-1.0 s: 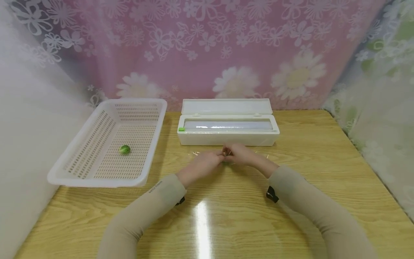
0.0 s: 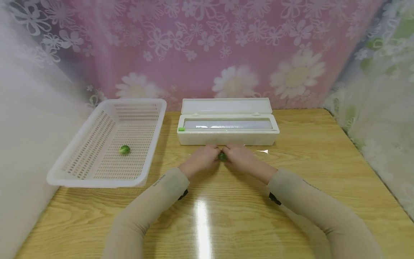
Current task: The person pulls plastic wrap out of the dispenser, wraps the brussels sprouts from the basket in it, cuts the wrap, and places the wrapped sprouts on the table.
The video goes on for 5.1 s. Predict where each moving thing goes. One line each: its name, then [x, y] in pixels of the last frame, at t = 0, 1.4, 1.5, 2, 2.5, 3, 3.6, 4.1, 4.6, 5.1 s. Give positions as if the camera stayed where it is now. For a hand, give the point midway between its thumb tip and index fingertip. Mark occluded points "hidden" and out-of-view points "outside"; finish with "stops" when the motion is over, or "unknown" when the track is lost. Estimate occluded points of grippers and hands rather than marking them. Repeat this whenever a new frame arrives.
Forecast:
sheet of clear plastic wrap: [225, 152] [224, 150] [224, 150] [223, 152] [218, 154] stops
left hand: [224, 157] [225, 151] [226, 152] [224, 155] [217, 140] [196, 127] [191, 130] stops
right hand: [228, 157] [231, 155] [231, 154] [232, 155] [227, 150] [216, 141] [200, 130] [187, 128] [185, 129] [189, 129]

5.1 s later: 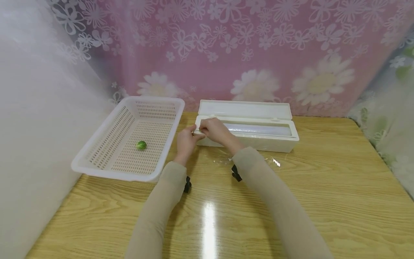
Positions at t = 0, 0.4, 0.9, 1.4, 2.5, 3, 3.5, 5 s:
sheet of clear plastic wrap: [227, 159] [227, 159] [227, 159] [227, 159] [227, 159] [227, 159] [227, 159] [243, 155]
green slide cutter: [201, 131] [215, 131] [232, 132] [243, 133] [293, 136] stops
left hand: [205, 130] [205, 130] [205, 131] [205, 131] [205, 131] [205, 131] [215, 133] [242, 161]
right hand: [205, 130] [218, 131] [234, 133] [246, 134] [318, 149] [311, 142] [282, 141] [240, 162]

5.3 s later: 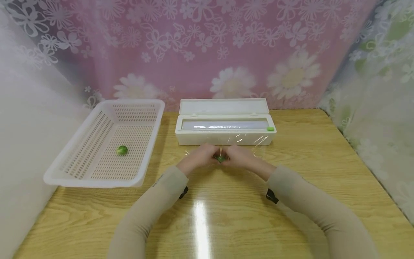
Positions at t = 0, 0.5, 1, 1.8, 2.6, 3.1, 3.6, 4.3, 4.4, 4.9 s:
small green brussels sprout: [221, 158] [219, 167] [221, 167] [221, 167] [218, 159] [217, 155] [216, 145] [216, 130] stops
sheet of clear plastic wrap: [222, 151] [218, 157] [220, 162] [220, 164] [218, 159] [217, 155] [219, 144] [218, 130] [219, 130] [219, 136]
left hand: [224, 162] [224, 171] [225, 169] [224, 169] [221, 158] [219, 159] [224, 147] [222, 130] stops
right hand: [227, 163] [225, 171] [227, 170] [226, 167] [223, 159] [223, 157] [222, 144] [228, 131] [228, 130] [226, 134]

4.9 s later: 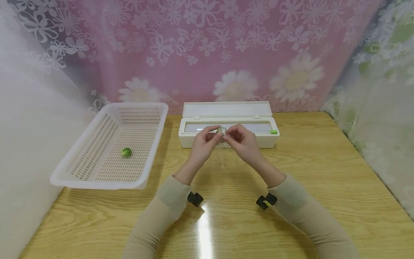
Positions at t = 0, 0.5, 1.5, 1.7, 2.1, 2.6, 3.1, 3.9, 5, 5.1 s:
small green brussels sprout: [221, 132] [218, 131] [223, 136] [224, 136] [225, 138] [218, 141] [217, 139] [230, 135] [227, 135] [226, 135]
left hand: [226, 131] [224, 131] [226, 136] [226, 138] [229, 140] [228, 143] [224, 140] [225, 145] [223, 138] [224, 137]

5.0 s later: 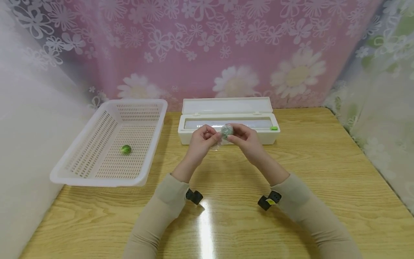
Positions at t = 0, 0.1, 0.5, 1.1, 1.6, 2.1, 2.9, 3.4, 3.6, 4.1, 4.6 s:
small green brussels sprout: [227, 132] [225, 132] [222, 133] [222, 135] [224, 133] [222, 134] [224, 138] [225, 136] [224, 138] [222, 134] [219, 141]
right hand: [231, 131] [231, 130] [227, 133] [229, 135] [228, 134] [228, 131] [226, 139] [225, 136] [222, 137] [225, 133] [220, 141]

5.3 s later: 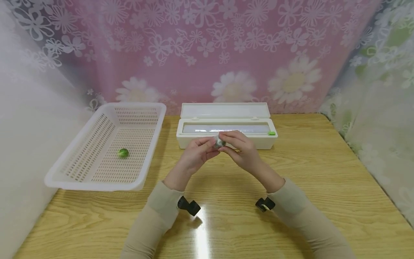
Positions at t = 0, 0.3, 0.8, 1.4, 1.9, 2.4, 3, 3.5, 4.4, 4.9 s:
small green brussels sprout: [219, 142] [219, 146] [219, 141] [218, 140] [219, 139] [219, 144] [218, 140] [217, 144] [188, 146] [150, 148]
sheet of clear plastic wrap: [219, 142] [219, 146] [219, 141] [218, 140] [219, 139] [219, 144] [218, 140] [217, 144] [188, 146] [150, 148]
left hand: [222, 139] [225, 141] [220, 140] [220, 140] [219, 138] [220, 143] [219, 140] [222, 143] [192, 146] [156, 149]
right hand: [224, 143] [223, 147] [224, 143] [226, 141] [227, 140] [225, 144] [226, 139] [226, 143] [228, 145] [234, 146]

